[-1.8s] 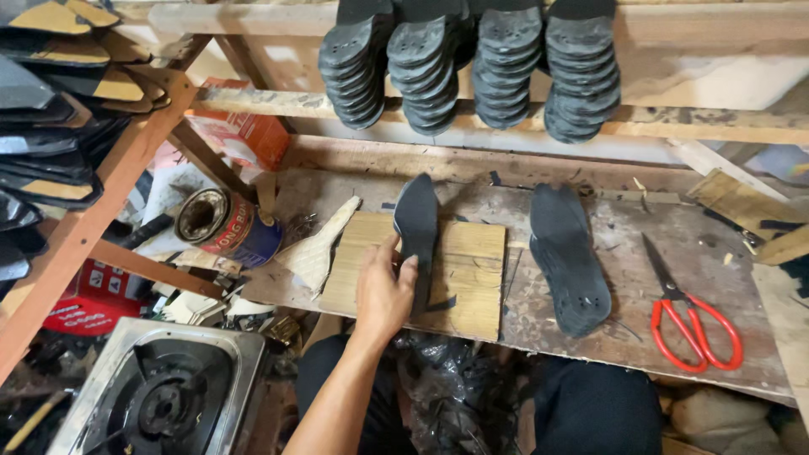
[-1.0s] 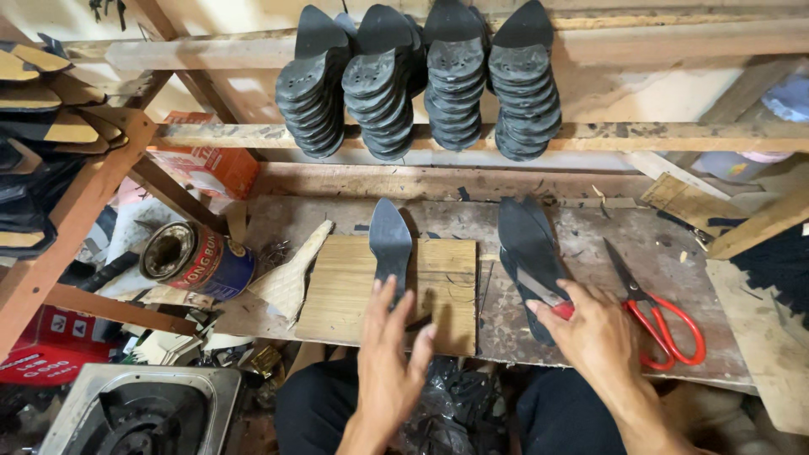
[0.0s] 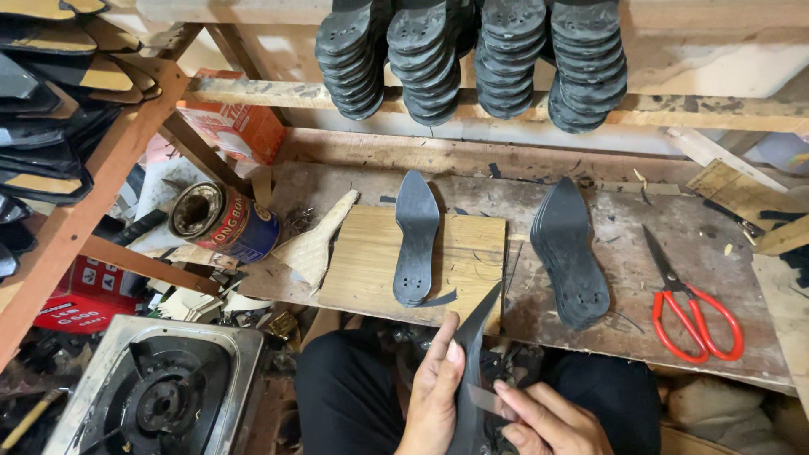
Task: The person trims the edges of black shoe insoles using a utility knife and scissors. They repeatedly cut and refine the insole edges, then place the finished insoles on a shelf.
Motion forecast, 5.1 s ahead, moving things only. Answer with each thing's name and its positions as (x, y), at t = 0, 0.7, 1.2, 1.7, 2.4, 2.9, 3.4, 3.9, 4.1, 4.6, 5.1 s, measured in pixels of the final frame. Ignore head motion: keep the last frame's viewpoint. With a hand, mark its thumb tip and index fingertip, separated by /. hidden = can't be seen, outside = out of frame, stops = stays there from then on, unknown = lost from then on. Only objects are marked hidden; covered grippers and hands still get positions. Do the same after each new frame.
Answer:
black pointed shoe insole: (470, 377) (476, 387) (471, 385) (508, 411) (474, 387) (483, 389) (474, 389) (465, 347) (487, 310) (514, 347) (426, 394)
red utility knife: (503, 409) (501, 390) (494, 375) (577, 277) (489, 376) (532, 357) (571, 339) (515, 387) (547, 377) (644, 347) (526, 430)
left hand: (453, 350)/(458, 318) (461, 372)/(462, 339) (457, 367)/(456, 334) (501, 419)/(483, 377) (461, 377)/(457, 338) (476, 400)/(459, 346) (461, 366)/(469, 336) (456, 314)/(436, 280) (486, 369)/(467, 305) (451, 382)/(457, 338) (406, 327)/(412, 300)
right hand: (509, 425)/(504, 384) (505, 401)/(508, 366) (496, 386)/(501, 347) (563, 296)/(569, 267) (497, 388)/(498, 356) (524, 339)/(528, 311) (539, 344)/(538, 306) (483, 415)/(487, 351) (502, 384)/(516, 336) (606, 344)/(635, 295) (512, 430)/(500, 387)

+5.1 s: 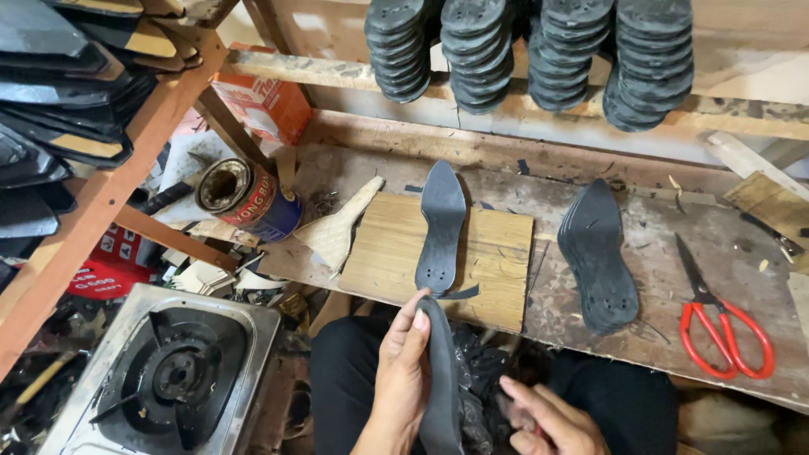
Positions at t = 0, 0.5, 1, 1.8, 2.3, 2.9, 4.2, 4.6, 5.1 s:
black pointed shoe insole: (440, 385) (467, 403) (432, 400) (476, 399) (471, 386) (526, 433) (516, 373) (517, 375) (460, 327)
red utility knife: (536, 430) (497, 414) (534, 397) (515, 432) (499, 381) hidden (479, 400) (478, 401) (597, 340)
left hand: (424, 317)/(430, 291) (457, 345)/(466, 316) (399, 336)/(454, 318) (472, 385)/(472, 339) (477, 385)/(467, 335) (515, 445)/(515, 393) (440, 372)/(454, 343) (445, 379)/(457, 349) (377, 353)/(375, 316)
right hand: (521, 429)/(512, 385) (506, 417)/(501, 382) (518, 390)/(507, 361) (474, 433)/(484, 400) (517, 409)/(509, 376) (562, 341)/(563, 309) (499, 427)/(492, 392) (501, 426)/(492, 392) (598, 365)/(600, 335)

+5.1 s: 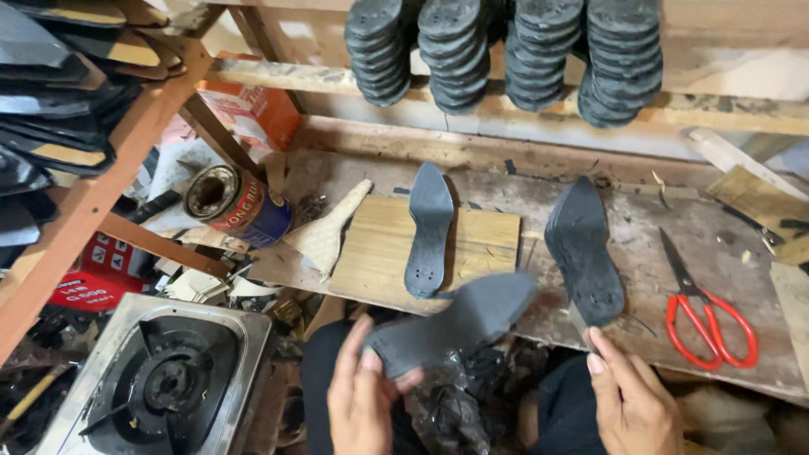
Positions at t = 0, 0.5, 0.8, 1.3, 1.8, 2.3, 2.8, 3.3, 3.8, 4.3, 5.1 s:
black pointed shoe insole: (449, 326) (424, 228) stops
black pointed shoe insole: (584, 250) (584, 250) (584, 250) (567, 245) (403, 340) (404, 348) (438, 393) (477, 392) (449, 383) (459, 387) (452, 387)
red utility knife: (587, 336) (578, 393) (605, 288) (603, 303) (527, 349) (504, 383) (564, 334) (521, 388) (493, 383) (479, 407) (541, 445)
left hand: (369, 356)/(367, 318) (406, 277)/(383, 254) (419, 306)/(395, 272) (462, 340)/(452, 302) (440, 345)/(448, 317) (450, 361)/(452, 332) (463, 370)/(471, 343) (446, 365)/(434, 318) (439, 341)/(437, 305) (452, 353)/(446, 310) (427, 341)/(413, 307)
right hand: (588, 360)/(589, 331) (551, 383)/(567, 350) (583, 299)/(616, 268) (571, 308)/(599, 278) (533, 373)/(536, 335) (522, 405)/(520, 361) (563, 349)/(565, 319) (485, 416)/(499, 356) (511, 409)/(501, 372) (497, 423)/(489, 389) outside/(501, 400)

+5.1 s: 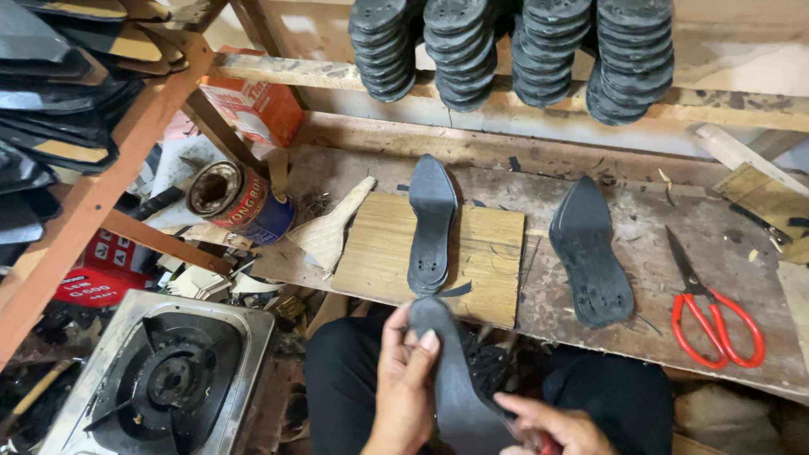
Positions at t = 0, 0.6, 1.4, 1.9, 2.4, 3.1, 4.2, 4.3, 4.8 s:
black pointed shoe insole: (455, 385) (468, 349) (477, 338) (471, 342) (464, 328) (474, 348) (490, 363) (490, 363) (429, 336)
red utility knife: (544, 442) (529, 425) (505, 395) (497, 391) (481, 423) (490, 403) (553, 371) (551, 384) (554, 329)
left hand: (431, 339)/(416, 305) (460, 369)/(457, 330) (470, 351)/(477, 315) (466, 349)/(470, 312) (458, 343)/(460, 303) (469, 361)/(470, 319) (478, 390)/(484, 346) (481, 391)/(486, 348) (430, 362)/(429, 323)
right hand: outside/(504, 397) (600, 345)/(598, 305) (514, 408)/(509, 375) (510, 403)/(505, 372) (491, 431)/(491, 398) (506, 412)/(501, 380) (516, 379)/(532, 325) (516, 383)/(535, 333) (526, 334)/(537, 297)

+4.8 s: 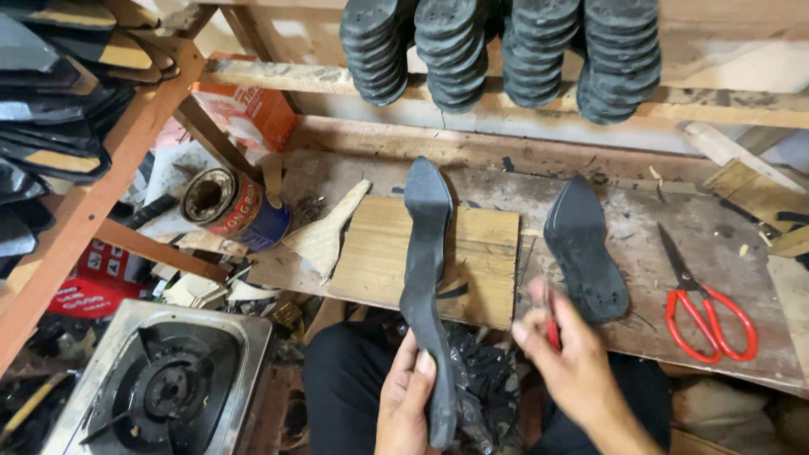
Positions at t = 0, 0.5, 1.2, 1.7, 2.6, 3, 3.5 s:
black pointed shoe insole: (427, 339) (486, 362) (432, 372) (461, 356) (475, 378) (473, 382) (414, 277)
red utility knife: (551, 329) (537, 265) (549, 280) stops
red-handled scissors: (695, 296) (695, 296) (693, 296) (561, 368) (563, 397) (563, 400) (674, 282)
left hand: (429, 364)/(427, 325) (421, 375)/(400, 331) (437, 337)/(434, 304) (473, 360)/(449, 289) (478, 395)/(462, 303) (473, 402)/(468, 313) (408, 294)/(407, 278)
right hand: (523, 333)/(534, 297) (532, 289)/(536, 253) (674, 313)/(699, 290) (563, 402)/(574, 358) (589, 432)/(589, 388) (603, 423)/(595, 382) (652, 298)/(665, 297)

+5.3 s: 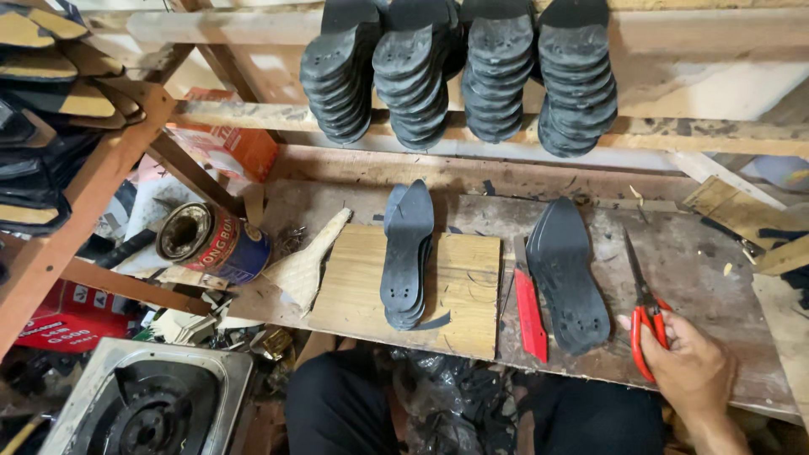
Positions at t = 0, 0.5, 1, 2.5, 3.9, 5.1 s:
black pointed shoe insole: (566, 274) (565, 262) (515, 321) (442, 454) (445, 417) (436, 362)
red utility knife: (528, 310) (528, 310) (528, 310) (528, 310) (477, 443) (615, 415)
red-handled scissors: (645, 310) (586, 322) (571, 385) (661, 319) stops
right hand: (635, 321)/(653, 319) (565, 321)/(600, 300) (544, 390)/(575, 360) (506, 361)/(506, 342) (477, 448)/(473, 407) (589, 388)/(571, 365)

